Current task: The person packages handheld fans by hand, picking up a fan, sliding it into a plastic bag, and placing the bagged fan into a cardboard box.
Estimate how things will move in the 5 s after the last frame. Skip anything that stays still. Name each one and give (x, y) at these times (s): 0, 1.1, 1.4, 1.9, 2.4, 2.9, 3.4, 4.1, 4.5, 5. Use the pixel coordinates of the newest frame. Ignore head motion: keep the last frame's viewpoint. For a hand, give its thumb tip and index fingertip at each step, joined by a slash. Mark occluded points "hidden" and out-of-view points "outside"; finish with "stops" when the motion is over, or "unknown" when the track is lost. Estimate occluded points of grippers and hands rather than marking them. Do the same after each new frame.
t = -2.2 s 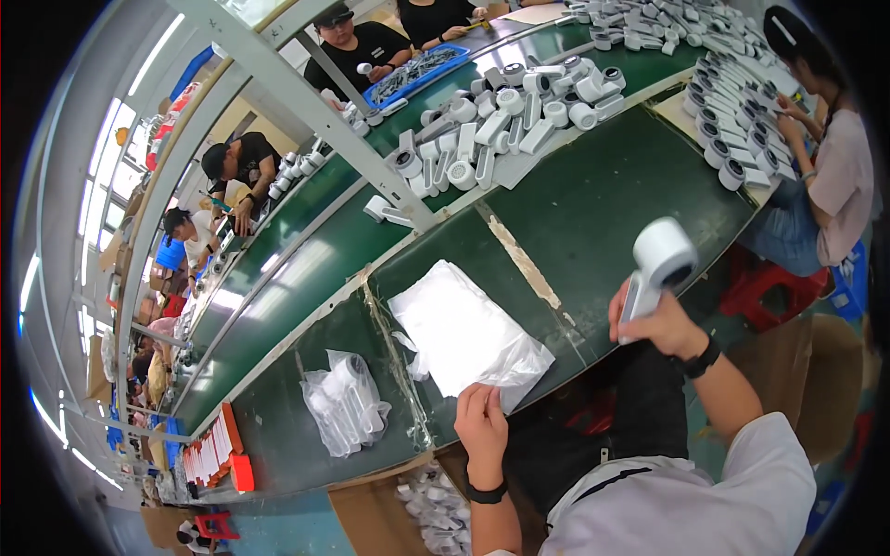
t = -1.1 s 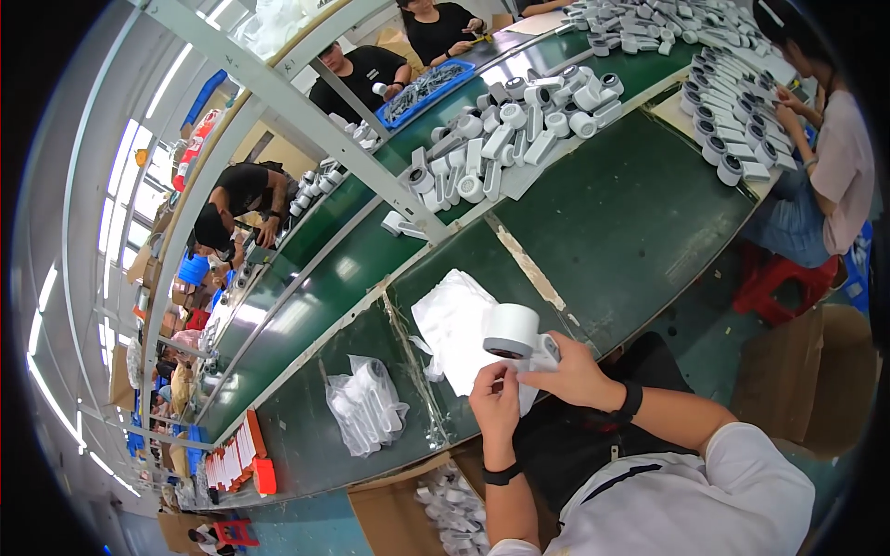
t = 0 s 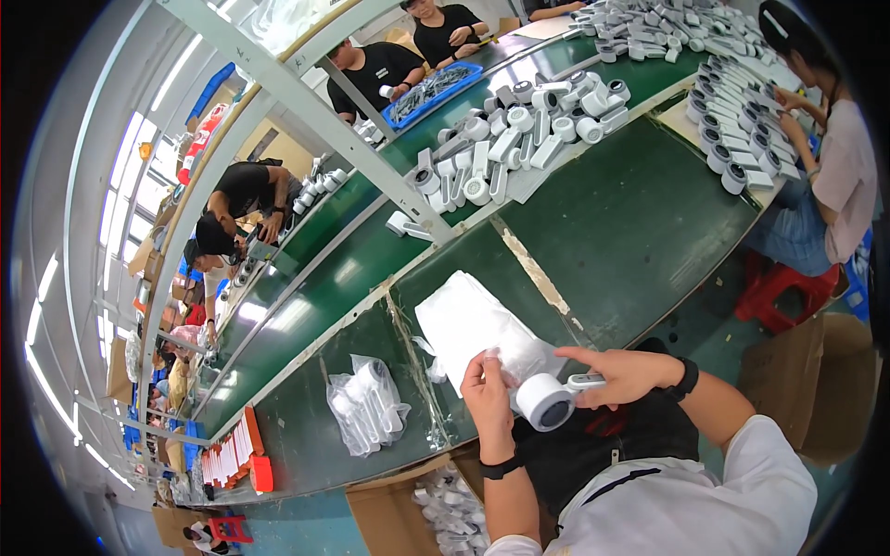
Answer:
white handheld fan: (556, 396) (542, 375) (538, 365) (536, 349) (523, 359) (421, 391) (329, 449) (337, 409) stops
clear plastic bag: (517, 356) (524, 369) (525, 365) (530, 347) (523, 361) (425, 393) (333, 450) (338, 412) stops
left hand: (490, 354)/(497, 349) (493, 365)/(505, 353) (516, 365)/(503, 346) (543, 380)/(543, 370) (545, 381)/(536, 363) (451, 408)/(446, 398) (340, 458)/(331, 464) (387, 406)/(350, 411) (391, 412)/(363, 412) (387, 408)/(363, 414)
right hand: (582, 405)/(559, 353) (552, 379)/(534, 356) (546, 375)/(539, 346) (544, 359)/(545, 325) (549, 360)/(541, 343) (546, 371)/(543, 366) (576, 332)/(575, 334) (578, 337)/(579, 336) stops

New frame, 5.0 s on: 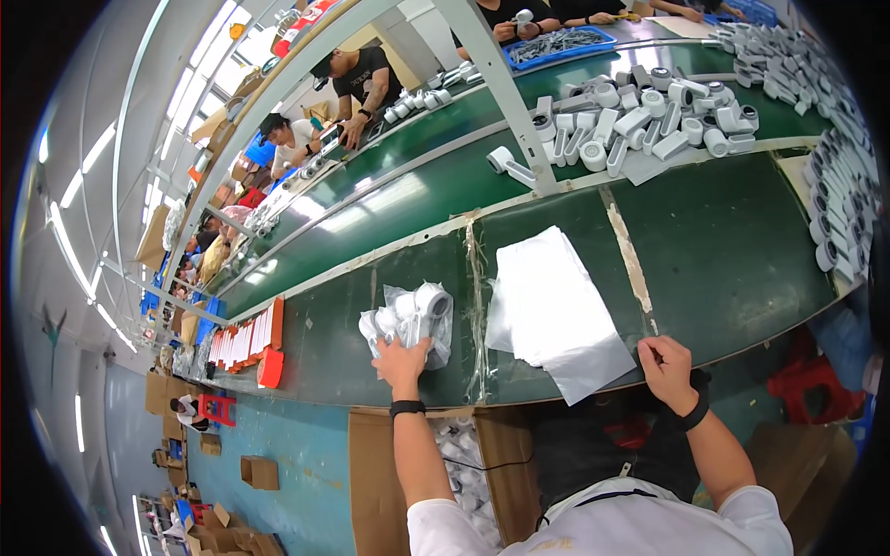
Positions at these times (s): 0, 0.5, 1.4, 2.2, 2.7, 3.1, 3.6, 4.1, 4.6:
white handheld fan: (373, 331) (372, 334) (396, 505) hidden hidden hidden hidden hidden hidden
clear plastic bag: (373, 334) (372, 336) (397, 507) hidden hidden hidden hidden hidden hidden
bunch of bagged white fans: (412, 322) (410, 327) (409, 488) (460, 445) hidden hidden hidden hidden hidden
clear plastic bag: hidden hidden hidden hidden hidden (586, 364) (588, 361) (595, 363) (546, 394)
left hand: (427, 342)/(398, 340) (425, 345)/(399, 346) (434, 498)/(419, 513) (498, 446)/(484, 444) (433, 415)/(423, 408) (566, 388)/(545, 362) (575, 373)/(565, 362) (571, 355)/(572, 346) (478, 392)/(482, 390)
right hand: (644, 345)/(645, 345) (645, 346)/(646, 347) (656, 342)/(655, 341) (657, 338)/(657, 337) (650, 344)/(650, 345) (643, 349)/(644, 349) (642, 350)/(644, 350) (631, 365)/(634, 358) (609, 353)/(622, 323)

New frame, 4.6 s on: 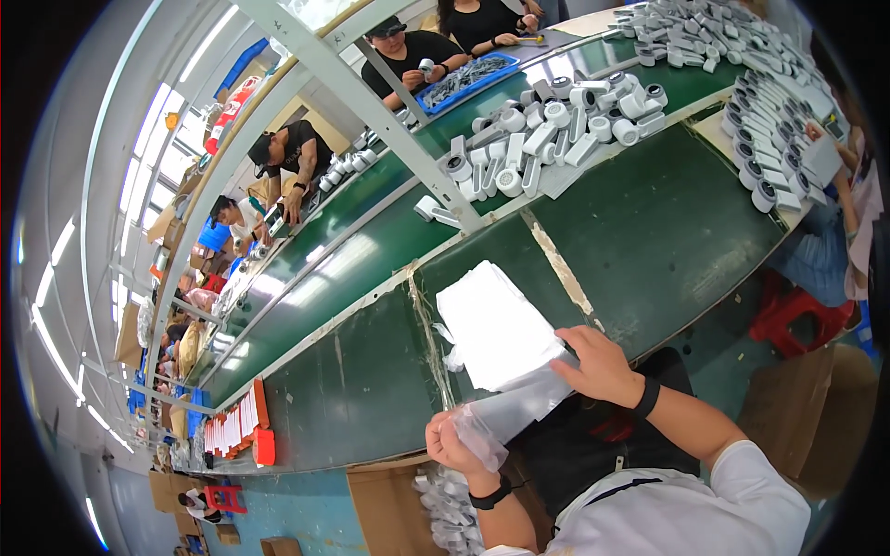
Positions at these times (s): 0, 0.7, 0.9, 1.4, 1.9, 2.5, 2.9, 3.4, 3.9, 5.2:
clear plastic bag: (509, 413) (531, 370) (529, 368) (513, 358) (496, 355) (480, 339) (476, 334) (463, 327) stops
left hand: (445, 426)/(449, 423) (507, 358)/(498, 354) (504, 357)/(495, 352) (492, 347)/(484, 342) (490, 347)/(482, 339) (485, 339)/(477, 330) (475, 335)/(467, 327) (468, 330)/(457, 320) stops
right hand: (559, 361)/(563, 331) (552, 349)/(551, 332) (550, 348)/(550, 333) (547, 353)/(548, 341) (521, 360)/(514, 338) (504, 346)/(500, 324) (501, 338)/(498, 316) (500, 342)/(490, 322) (497, 348)/(482, 329) (491, 341)/(481, 320)

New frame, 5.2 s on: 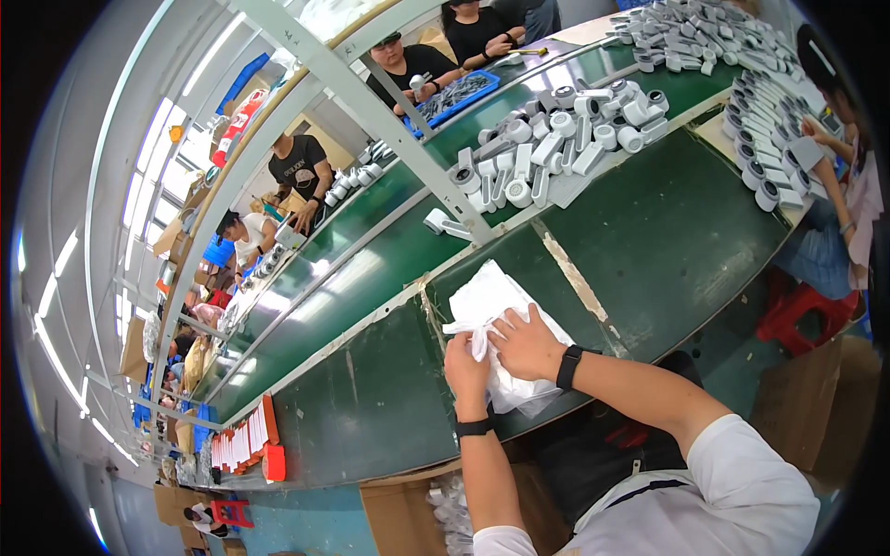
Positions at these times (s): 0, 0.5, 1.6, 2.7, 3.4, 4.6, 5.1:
clear plastic bag: (473, 336) (470, 438) (525, 403) (519, 404) (464, 436) (413, 419) (418, 422)
left hand: (481, 345)/(472, 335) (440, 408)/(434, 409) (534, 423)/(530, 413) (532, 433)/(520, 427) (418, 451)/(426, 448) (433, 413)/(432, 412) (437, 422)/(437, 421)
right hand: (504, 353)/(494, 332) (556, 369)/(548, 352) (556, 424)/(557, 413) (556, 407)/(553, 402) (552, 428)/(545, 423) (597, 275)/(595, 259) (493, 187)/(488, 166)

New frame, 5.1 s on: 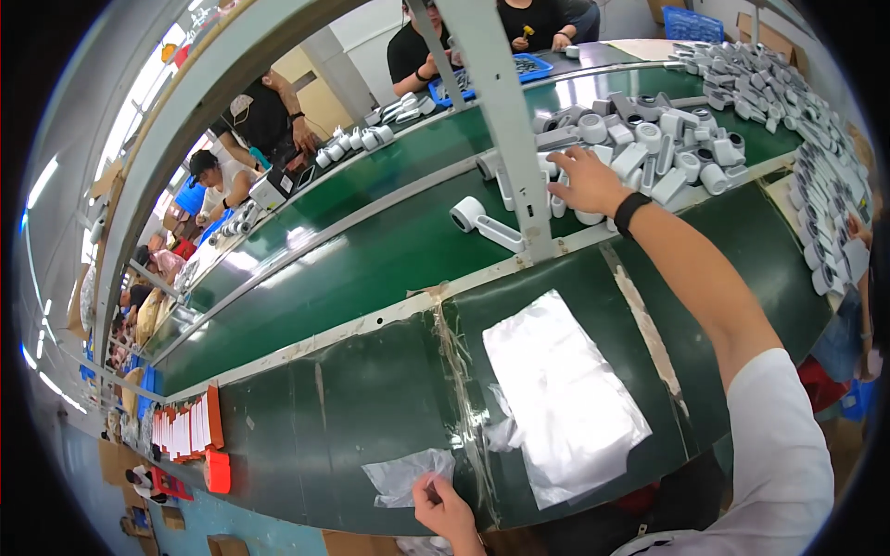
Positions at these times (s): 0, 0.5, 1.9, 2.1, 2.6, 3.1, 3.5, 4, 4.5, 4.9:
clear plastic bag: (409, 475) (410, 481) (406, 474) (407, 470) (441, 507) (469, 532) (520, 514) (524, 541) (539, 512) (600, 499)
white handheld fan: hidden hidden (637, 228) (680, 293) (699, 375) (689, 393) (612, 541) (606, 537) (596, 502) (607, 490)
left hand: (434, 478)/(435, 476) (437, 491)/(439, 491) (426, 472)/(425, 470) (421, 467)/(419, 464) (430, 513)/(421, 505) (460, 527)/(458, 519) (524, 507)/(519, 498) (571, 544)/(577, 535) (565, 534)/(564, 527) (644, 541)/(648, 534)
right hand: (557, 186)/(554, 158) (508, 207)/(501, 170) (642, 268)/(638, 243) (683, 342)/(681, 322) (713, 358)/(697, 343) (715, 405)/(705, 370) (637, 541)/(611, 506) (622, 533)/(581, 511) (604, 504)/(588, 484) (609, 487)/(600, 458)

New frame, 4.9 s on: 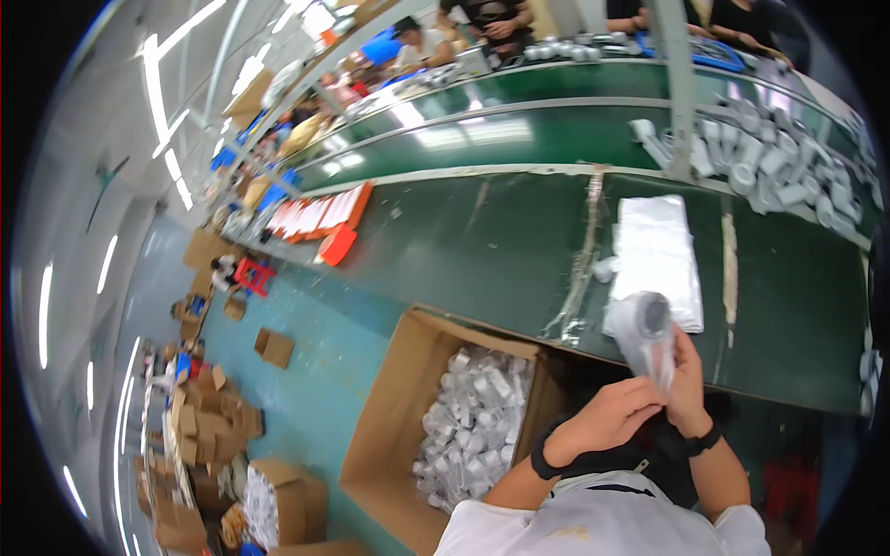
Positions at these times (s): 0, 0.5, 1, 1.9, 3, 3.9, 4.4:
clear plastic bag: (648, 339) (611, 334) (523, 296) (511, 264) stops
white handheld fan: (655, 338) (610, 333) (513, 292) (509, 264) stops
white handheld fan: hidden (761, 180) (761, 180) (761, 180) (774, 321) (716, 307) (729, 309)
clear plastic bag: hidden hidden hidden (623, 320) (632, 304) stops
left hand: (656, 412)/(663, 402) (618, 368)/(610, 339) (525, 319)/(502, 303) (561, 298)/(559, 296) (639, 326)/(639, 314) (645, 324)/(646, 323) (649, 323)/(647, 324)
right hand: (655, 346)/(658, 323) (640, 349)/(640, 332) (659, 360)/(658, 352) (751, 198)/(771, 193) (755, 355)/(756, 320) (677, 341)/(688, 330) (693, 342)/(702, 333)

